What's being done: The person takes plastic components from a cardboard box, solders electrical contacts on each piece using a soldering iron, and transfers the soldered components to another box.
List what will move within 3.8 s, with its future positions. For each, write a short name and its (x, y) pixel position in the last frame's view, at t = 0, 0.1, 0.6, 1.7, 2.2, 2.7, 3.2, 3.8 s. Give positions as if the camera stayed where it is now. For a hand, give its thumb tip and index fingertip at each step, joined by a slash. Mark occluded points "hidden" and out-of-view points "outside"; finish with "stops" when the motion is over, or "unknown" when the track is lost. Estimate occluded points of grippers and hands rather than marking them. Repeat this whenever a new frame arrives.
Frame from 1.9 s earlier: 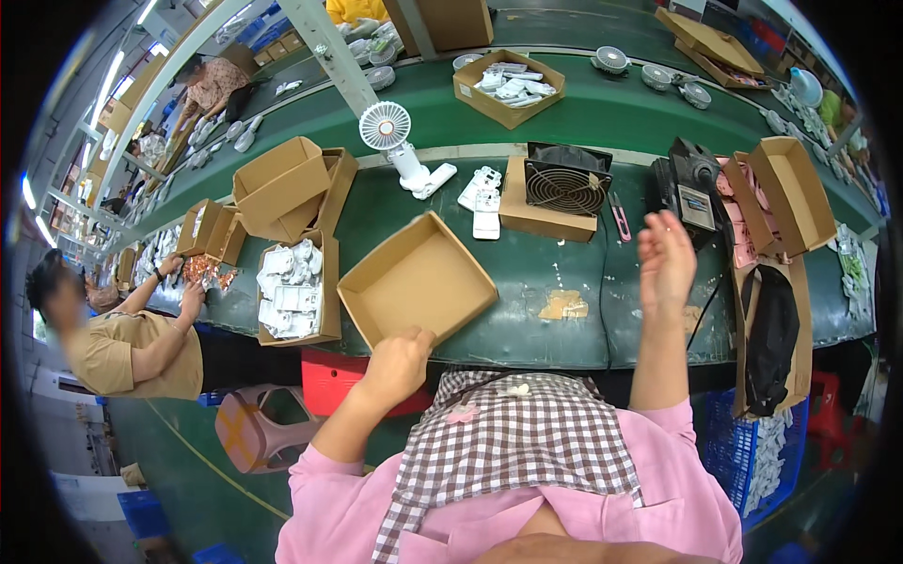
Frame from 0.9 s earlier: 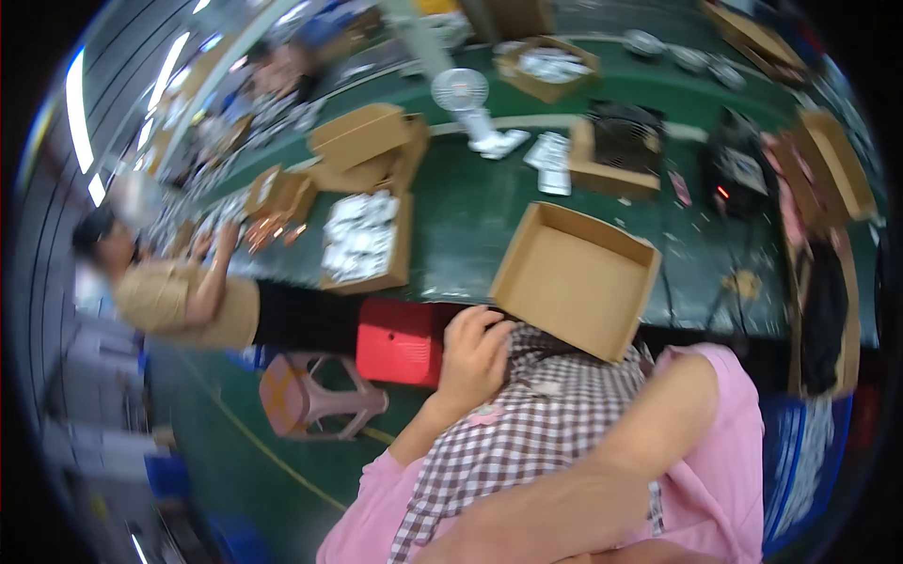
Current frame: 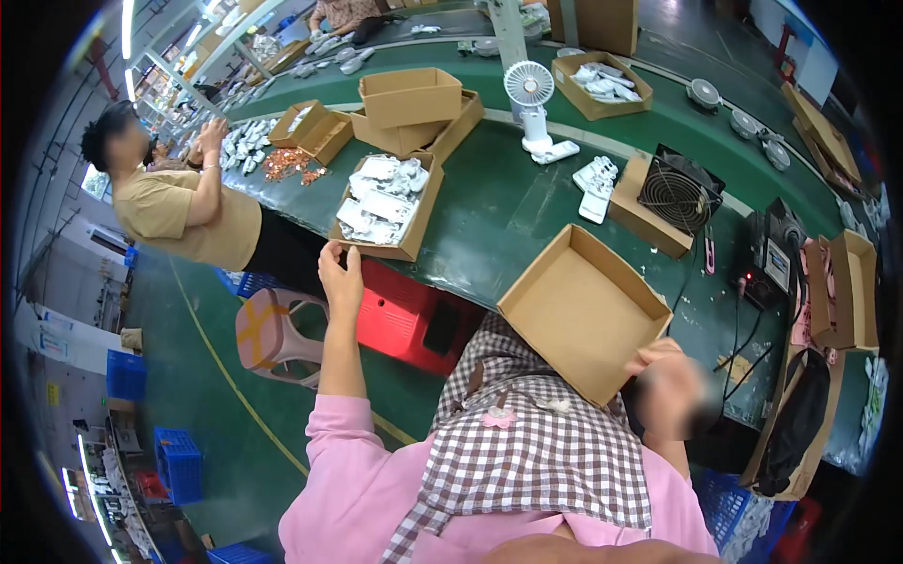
left hand: (352, 248)/(335, 241) (351, 255)/(335, 247) (342, 265)/(335, 263) (503, 316)/(506, 319) (500, 318)/(504, 322) (502, 328)/(507, 333) (489, 334)/(496, 340) (397, 289)/(401, 288)
right hand: (650, 374)/(642, 359) (621, 364)/(623, 345) (637, 346)/(632, 322) (637, 341)/(633, 328) (638, 341)/(634, 328) (644, 337)/(640, 326) stops

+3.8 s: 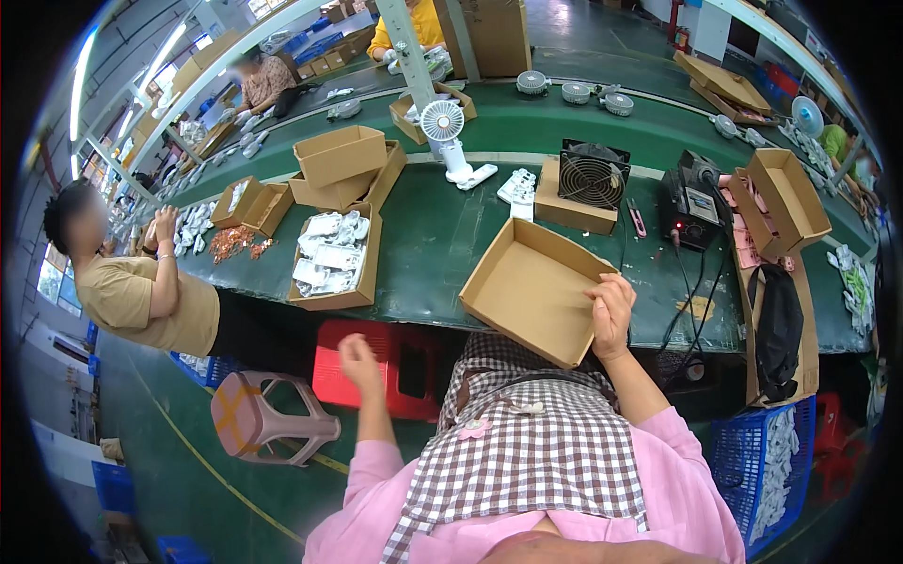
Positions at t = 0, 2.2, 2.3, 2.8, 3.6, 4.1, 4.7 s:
shallow cardboard tray: (538, 290) (556, 290) (558, 289) (559, 287) (558, 286) (550, 283) (550, 283)
left hand: (358, 340)/(362, 337) (423, 161)/(405, 146) (438, 163)/(429, 159) (452, 170)/(443, 166) (453, 173)/(444, 170) (450, 177)/(439, 173) (457, 175)/(447, 172)
right hand: (598, 302)/(591, 297) (611, 300)/(618, 280) (611, 302)/(616, 283) (612, 299)/(615, 283) (611, 299)/(615, 283) (587, 256)/(592, 231) (484, 204)/(479, 200)

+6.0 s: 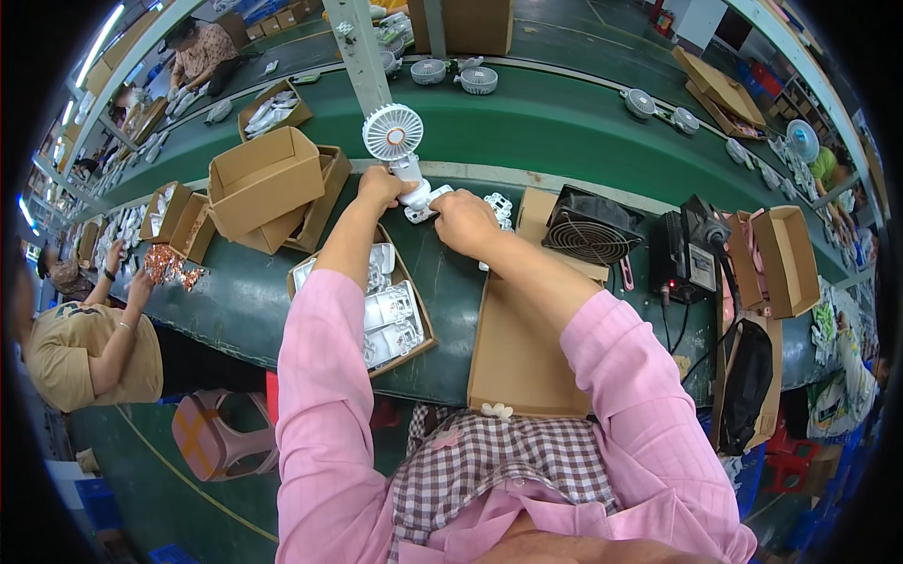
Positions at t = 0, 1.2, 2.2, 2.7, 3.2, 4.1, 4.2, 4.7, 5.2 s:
stack of white plastic casings: hidden hidden (312, 273) (316, 266) (323, 276) (313, 295) (317, 295) (321, 293) (310, 293)
left hand: (416, 185)/(402, 179) (408, 182)/(401, 169) (301, 286)/(306, 251) (315, 282)/(306, 267) (319, 289)/(326, 256) (300, 313)/(295, 291) (305, 316)/(301, 295) (313, 314)/(308, 288) (308, 315)/(310, 277)
right hand: (444, 217)/(437, 213) (538, 309)/(533, 287) (616, 326)/(617, 317) (610, 334)/(625, 314) (610, 330)/(620, 310) (605, 327)/(611, 311) stops

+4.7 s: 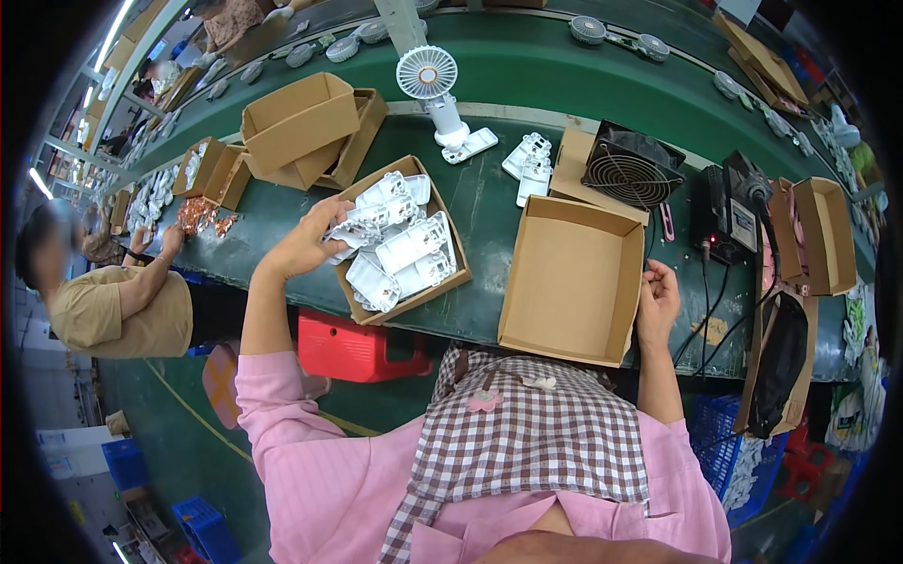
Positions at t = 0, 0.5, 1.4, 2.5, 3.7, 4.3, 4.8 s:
shallow cardboard tray: (573, 281) (573, 281) (573, 281) (573, 281) (573, 281) (560, 303) (560, 294)
black soldering iron: (763, 211) (763, 211) (763, 211) (765, 217) (712, 320) (667, 330) (631, 328)
stack of white plastic casings: (353, 228) (342, 227) (361, 302) (553, 239) (600, 251) (525, 254) (507, 248)
left hand: (344, 249)/(339, 223) (339, 250)/(341, 212) (337, 313)/(366, 282) (568, 261)/(560, 224) (576, 256)/(600, 227) (501, 273)/(505, 250) (492, 267)/(479, 250)
right hand: (642, 277)/(649, 262) (640, 276)/(644, 263) (635, 277)/(638, 266) (756, 203)/(762, 207) (707, 323)/(711, 318) (648, 322)/(662, 311) (607, 328)/(630, 316)

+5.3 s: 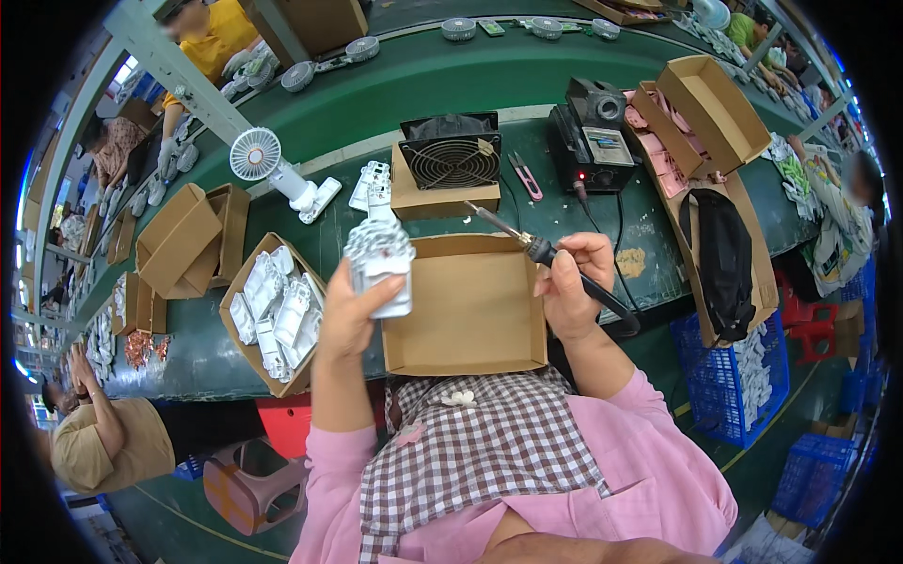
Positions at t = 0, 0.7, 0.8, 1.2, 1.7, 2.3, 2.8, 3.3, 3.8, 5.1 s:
black soldering iron: (555, 259) (501, 267) (501, 267) (500, 267) (500, 268) (502, 267) (502, 267) (509, 273) (501, 274) (503, 270)
stack of white plastic casings: (381, 264) (413, 246) (413, 246) (413, 246) (413, 247) (417, 248) (418, 249) (408, 243) (394, 241) (399, 242)
left hand: (399, 284)/(386, 249) (429, 254)/(412, 234) (429, 254)/(412, 234) (430, 254)/(414, 233) (430, 254)/(413, 231) (434, 258)/(416, 234) (434, 259)/(417, 233) (422, 246)/(412, 231) (414, 246)/(401, 234) (418, 250)/(405, 236)
right hand: (554, 259)/(563, 243) (496, 262)/(508, 266) (496, 263)/(507, 266) (498, 261)/(509, 266) (499, 261)/(508, 265) (499, 260)/(509, 264) (501, 261)/(512, 264) (512, 270)/(519, 264) (497, 266)/(508, 270) (502, 259)/(509, 266)

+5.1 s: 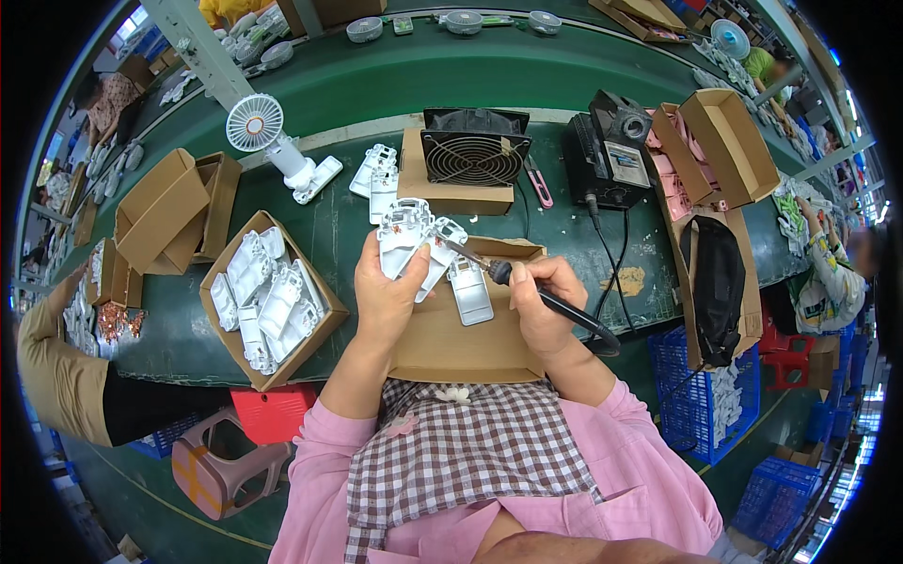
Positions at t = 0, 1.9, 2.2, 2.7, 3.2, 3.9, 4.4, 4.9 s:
stack of white plastic casings: (406, 238) (437, 256) (437, 256) (439, 262) (427, 255) (427, 255) stops
white plastic casing with contacts: (439, 255) (486, 289) stops
white plastic casing with contacts: hidden hidden hidden (448, 280) (455, 347) stops
left hand: (426, 248)/(413, 232) (430, 251)/(439, 247) (431, 251)/(440, 249) (442, 262)/(436, 249) (426, 248)/(434, 247) (425, 249)/(435, 246) (430, 252)/(441, 252) (434, 253)/(441, 251)

